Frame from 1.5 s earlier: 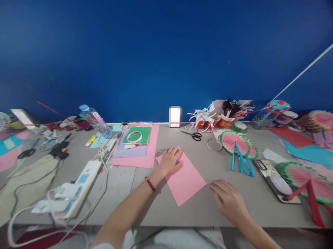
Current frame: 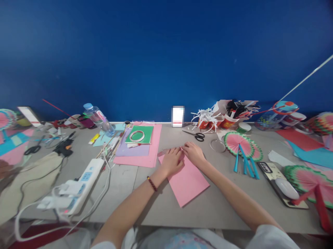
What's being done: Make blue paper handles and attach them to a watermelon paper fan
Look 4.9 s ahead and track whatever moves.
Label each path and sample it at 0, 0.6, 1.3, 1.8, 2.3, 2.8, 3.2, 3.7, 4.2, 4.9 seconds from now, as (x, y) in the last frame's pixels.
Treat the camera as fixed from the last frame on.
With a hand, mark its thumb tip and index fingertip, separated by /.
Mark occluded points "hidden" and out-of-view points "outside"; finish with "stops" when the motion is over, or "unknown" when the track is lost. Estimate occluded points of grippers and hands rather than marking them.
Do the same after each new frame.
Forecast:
pink paper sheet: (185, 178) (184, 178) (184, 178) (184, 178) (184, 178) (183, 178) (183, 177) (184, 176) (183, 174) (185, 185)
left hand: (182, 161)/(184, 153) (182, 161)/(185, 152) (183, 160)/(186, 152) (182, 160)/(186, 152) (183, 160)/(186, 152) (183, 160)/(186, 152) (182, 160)/(185, 152) (182, 160)/(184, 149) (181, 159)/(179, 146) (182, 157)/(183, 152)
right hand: (183, 149)/(181, 149) (183, 149)/(183, 151) (189, 156)/(186, 155) (195, 163)/(192, 163) (202, 171)/(198, 171) (207, 179)/(203, 179) (215, 189)/(208, 186) (218, 195)/(212, 192) (203, 166)/(200, 167) (188, 161)/(188, 163)

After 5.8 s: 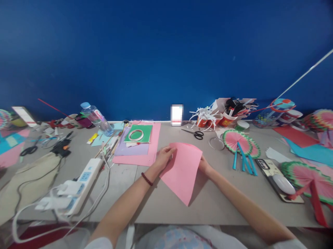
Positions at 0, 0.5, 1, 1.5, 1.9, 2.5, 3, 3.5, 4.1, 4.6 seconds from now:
pink paper sheet: (183, 170) (171, 168) (181, 158) (183, 160) (181, 165) (180, 166) (180, 167) (181, 162) (181, 162) (180, 157)
left hand: (176, 148)/(177, 150) (178, 153)/(178, 150) (163, 140)/(160, 133) (158, 144)/(160, 138) (177, 153)/(179, 149) (177, 153)/(177, 145) (176, 153)/(178, 145) (176, 155)/(177, 146) stops
right hand: (188, 156)/(186, 151) (180, 153)/(176, 146) (194, 143)/(197, 136) (198, 147)/(197, 139) (183, 153)/(180, 145) (181, 154)/(179, 144) (182, 153)/(180, 145) (183, 154)/(181, 145) (184, 154)/(184, 145) (183, 155)/(185, 144)

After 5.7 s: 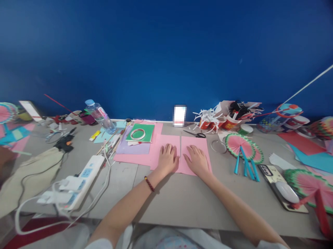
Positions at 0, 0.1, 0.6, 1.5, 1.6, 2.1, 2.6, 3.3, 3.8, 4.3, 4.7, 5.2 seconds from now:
pink paper sheet: (187, 155) (194, 155) (201, 153) (204, 153) stops
pink paper half sheet: (167, 154) (167, 154) (169, 155) (174, 159) (174, 159) (171, 164) (175, 200) (159, 159) (157, 160) (153, 136) (156, 136) (156, 135)
right hand: (185, 155)/(187, 147) (183, 156)/(187, 146) (188, 156)/(192, 145) (179, 165)/(178, 151) (179, 165)/(178, 151) (170, 204)/(166, 176) (185, 235)/(171, 217) (174, 167)/(160, 159) (171, 152)/(167, 146) (157, 137)/(158, 129) (162, 140)/(159, 135) (152, 150)/(152, 144)

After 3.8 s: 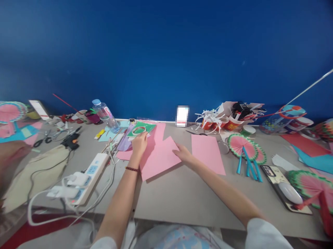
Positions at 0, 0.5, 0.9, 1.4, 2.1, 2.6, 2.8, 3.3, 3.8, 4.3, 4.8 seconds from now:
pink paper sheet: (207, 153) (207, 153) (207, 153) (207, 153) (207, 153) (190, 162) (190, 162) (190, 161) (190, 156) (191, 161) (190, 162)
pink paper half sheet: (160, 158) (156, 136) (159, 135) (160, 134) stops
left hand: (146, 135)/(148, 133) (149, 137)/(150, 133) (154, 138)/(152, 138) (150, 140)/(153, 136) (156, 141)/(155, 139) (172, 149)/(175, 144) (176, 155)/(178, 148) (176, 157)/(177, 148) (175, 155)/(171, 158) (183, 163)/(182, 157) (184, 169)/(183, 159)
right hand: (174, 151)/(170, 145) (160, 136)/(161, 129) (165, 139)/(163, 134) (155, 149)/(155, 143) (172, 149)/(169, 144) (177, 179)/(173, 165) (178, 179)/(172, 165) (184, 175)/(176, 167) (187, 165)/(184, 163) (194, 153)/(197, 157) (176, 143)/(178, 148)

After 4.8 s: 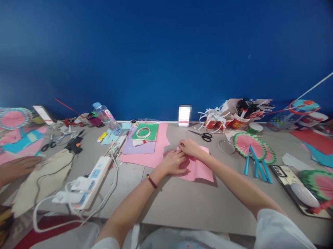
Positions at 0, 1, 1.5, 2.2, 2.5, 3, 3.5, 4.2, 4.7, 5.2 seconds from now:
plastic pack of colored paper squares: (145, 132) (145, 132) (146, 132) (146, 130) (150, 122) (173, 128) (186, 133) (193, 143) (193, 146) (192, 147)
white tape roll: (143, 132) (143, 132) (143, 132) (142, 132) (145, 133) (151, 135) stops
left hand: (189, 172)/(187, 161) (196, 179)/(195, 161) (159, 141)/(162, 138) (154, 133)/(155, 132) (145, 123)/(149, 124) (157, 122)/(163, 123) (176, 139)/(178, 133) (186, 150)/(187, 145) (186, 150)/(186, 149) (183, 151)/(187, 149)
right hand: (180, 145)/(181, 149) (192, 147)/(194, 151) (184, 140)/(182, 146) (183, 139)/(183, 145) (183, 140)/(183, 146) (188, 134)/(184, 132) (198, 126)/(196, 125) (204, 130)/(200, 123) (201, 139)/(197, 141) (203, 145)/(195, 148)

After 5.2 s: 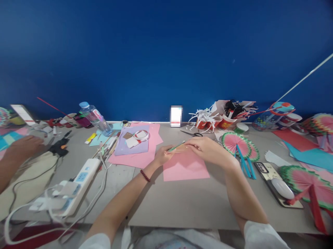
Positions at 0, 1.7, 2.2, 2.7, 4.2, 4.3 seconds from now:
plastic pack of colored paper squares: (181, 147) (180, 148) (181, 148) (183, 145) (146, 133) (146, 132)
yellow paper square: hidden hidden (182, 147) (195, 127) (179, 157) (177, 156)
right hand: (190, 144)/(184, 148) (186, 146)/(186, 150) (188, 141)/(187, 146) (219, 124)/(216, 123) (183, 146)/(183, 145) (182, 145)/(183, 144)

